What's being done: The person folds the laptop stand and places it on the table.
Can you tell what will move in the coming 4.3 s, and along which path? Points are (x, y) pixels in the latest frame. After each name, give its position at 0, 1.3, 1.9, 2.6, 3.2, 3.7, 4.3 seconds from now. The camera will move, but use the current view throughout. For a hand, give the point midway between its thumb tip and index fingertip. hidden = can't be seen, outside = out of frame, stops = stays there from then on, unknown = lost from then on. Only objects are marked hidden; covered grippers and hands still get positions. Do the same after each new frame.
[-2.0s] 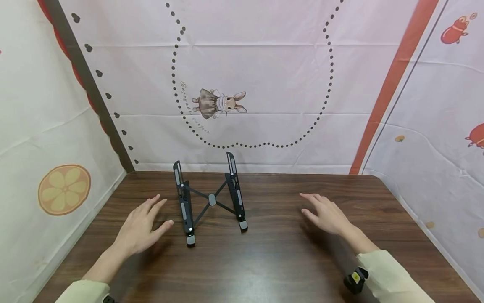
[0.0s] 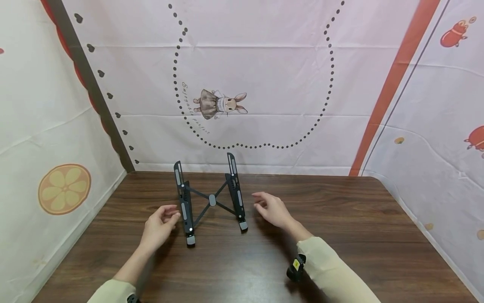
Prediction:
black folding laptop stand: (212, 199) (212, 199) (214, 200) (221, 200) (225, 199) (229, 198) (235, 197)
left hand: (173, 211) (180, 214) (182, 214) (189, 212) (194, 210) (198, 209) (204, 207)
right hand: (250, 201) (237, 200) (239, 201) (246, 204) (250, 204) (254, 205) (260, 205)

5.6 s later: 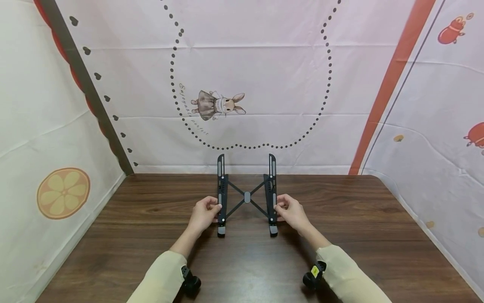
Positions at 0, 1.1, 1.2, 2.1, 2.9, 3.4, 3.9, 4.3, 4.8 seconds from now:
left hand: (217, 205) (225, 204) (225, 204) (226, 204) (227, 204) stops

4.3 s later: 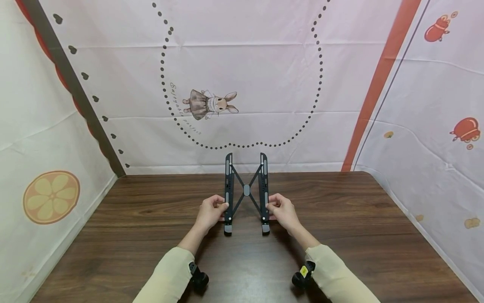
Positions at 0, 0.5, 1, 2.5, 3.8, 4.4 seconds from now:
left hand: (224, 205) (224, 205) (225, 205) (230, 206) (237, 208) (238, 207)
right hand: (264, 204) (261, 204) (257, 204) (248, 205) stops

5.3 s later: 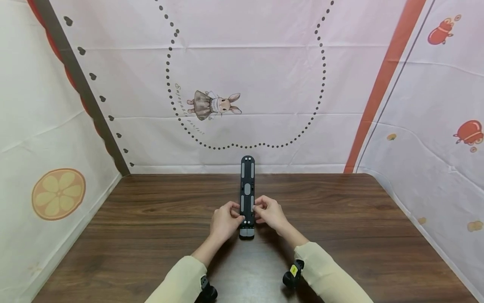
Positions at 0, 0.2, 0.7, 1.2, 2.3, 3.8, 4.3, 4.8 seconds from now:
left hand: (239, 213) (240, 219) (244, 225) (246, 226) (241, 223) (228, 218) (226, 216) (224, 216)
right hand: (250, 207) (251, 207) (251, 207) (250, 207) (252, 209) (269, 184) (274, 176) (276, 175)

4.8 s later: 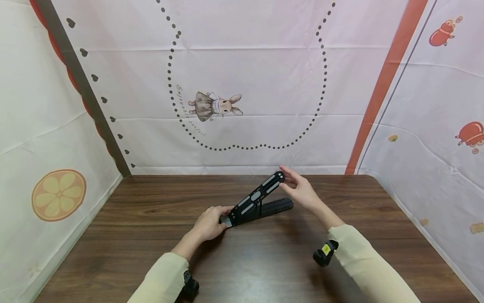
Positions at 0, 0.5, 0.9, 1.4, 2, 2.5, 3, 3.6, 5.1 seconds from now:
black folding laptop stand: (256, 198) (255, 199) (255, 199) (255, 199) (253, 198) (248, 196) stops
left hand: (226, 217) (224, 215) (221, 218) (220, 219) (218, 215) (213, 209) (211, 203) (222, 202) (226, 201)
right hand: (277, 176) (277, 179) (276, 179) (276, 179) (274, 180) (270, 183) (265, 185) (266, 185) (274, 214)

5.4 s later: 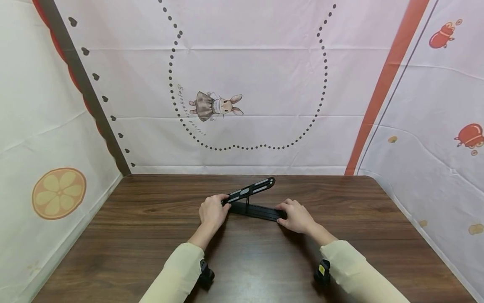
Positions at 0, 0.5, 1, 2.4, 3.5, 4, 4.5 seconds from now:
left hand: (226, 200) (227, 198) (227, 197) (231, 193) (242, 190) stops
right hand: (275, 216) (274, 220) (273, 226) (266, 238) (262, 240) (258, 241) (255, 241)

